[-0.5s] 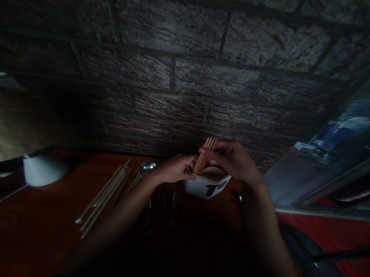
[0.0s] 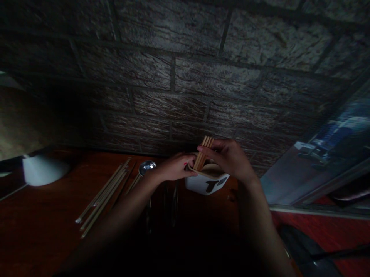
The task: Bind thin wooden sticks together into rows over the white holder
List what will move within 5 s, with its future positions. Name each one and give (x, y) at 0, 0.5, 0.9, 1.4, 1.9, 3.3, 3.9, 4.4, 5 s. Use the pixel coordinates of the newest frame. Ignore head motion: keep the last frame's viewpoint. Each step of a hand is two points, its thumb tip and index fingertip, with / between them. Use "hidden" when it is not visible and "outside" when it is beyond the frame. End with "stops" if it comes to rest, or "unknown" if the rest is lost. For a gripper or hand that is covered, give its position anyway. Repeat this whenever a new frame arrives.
left hand: (197, 174)/(195, 170) (198, 175)/(196, 171) (200, 177)/(203, 171) (201, 178)/(200, 175) (201, 178)/(198, 175) (201, 177)/(197, 175) (199, 178)/(203, 162) (189, 168)/(192, 155) (191, 152)/(193, 147)
right hand: (200, 148)/(200, 154) (200, 150)/(199, 155) (200, 150)/(200, 155) (200, 151)/(199, 156) (201, 155)/(200, 160) (200, 156)/(198, 160) (203, 158)/(199, 152) (251, 119)/(234, 129) (219, 136)/(214, 137)

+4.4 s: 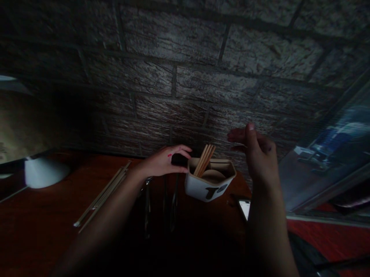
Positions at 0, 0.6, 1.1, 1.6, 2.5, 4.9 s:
left hand: (188, 172)/(192, 159) (191, 156)/(193, 151) (202, 165)/(205, 159) (202, 164)/(205, 162) (202, 165)/(205, 165) (204, 183)/(197, 183)
right hand: (248, 125)/(233, 134) (218, 141)/(213, 142) (208, 154)/(206, 145) (207, 154)/(205, 147) (208, 156)/(205, 151) unknown

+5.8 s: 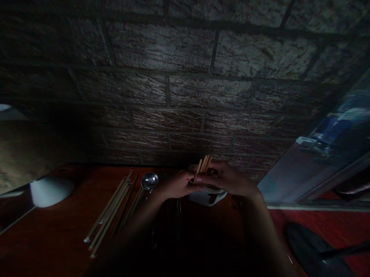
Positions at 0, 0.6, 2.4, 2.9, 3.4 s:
right hand: (197, 179)/(192, 176) (202, 167)/(202, 174) (198, 172)/(199, 176) (200, 171)/(198, 174) (200, 171)/(201, 174)

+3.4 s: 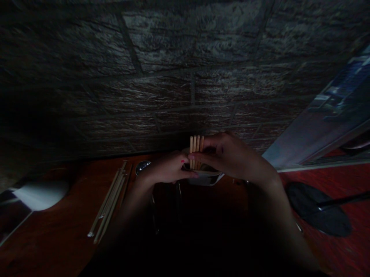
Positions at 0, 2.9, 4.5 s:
left hand: (198, 175)/(199, 171) (196, 178)/(195, 175) (121, 172)/(121, 178)
right hand: (191, 157)/(193, 159) (193, 157)/(196, 159) (226, 111)/(222, 115)

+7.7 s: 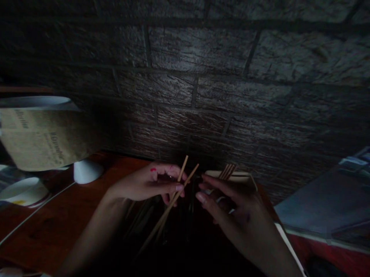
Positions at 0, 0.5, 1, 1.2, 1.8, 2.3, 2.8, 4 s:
pair of wooden chopsticks: (172, 200) (189, 202) (195, 201) (197, 201) (198, 157) (194, 133) (210, 151) (220, 163)
left hand: (184, 189)/(189, 185) (193, 203)/(204, 200) (196, 206)/(206, 205) (197, 211)/(206, 209) (199, 180)/(207, 166) (207, 154)/(208, 143) (217, 168)/(222, 158) (219, 180)/(220, 183)
right hand: (204, 199)/(200, 179) (202, 184)/(196, 178) (200, 189)/(197, 176) (204, 191)/(202, 180) (284, 166)/(297, 143) (272, 156)/(271, 150) (246, 164)/(246, 150) (226, 164)/(223, 156)

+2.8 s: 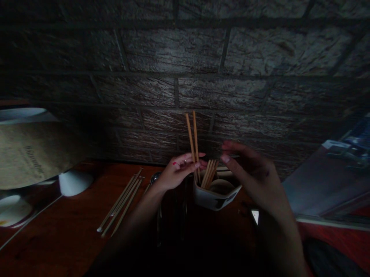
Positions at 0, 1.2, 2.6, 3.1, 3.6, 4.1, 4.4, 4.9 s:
pair of wooden chopsticks: (194, 149) (203, 160) (204, 166) (203, 166) (203, 169) (203, 174) stops
left hand: (201, 165)/(206, 155) (204, 177)/(206, 180) (204, 184)/(201, 189) (203, 180)/(207, 179) (202, 182)/(204, 183) (202, 180)/(205, 182) (202, 181)/(207, 181) (202, 177)/(206, 177)
right hand: (223, 158)/(224, 145) (207, 161)/(204, 153) (203, 168)/(201, 160) (203, 169)/(202, 157) (203, 169)/(201, 163) (204, 169)/(201, 163) (204, 171)/(201, 164) (205, 171)/(203, 171)

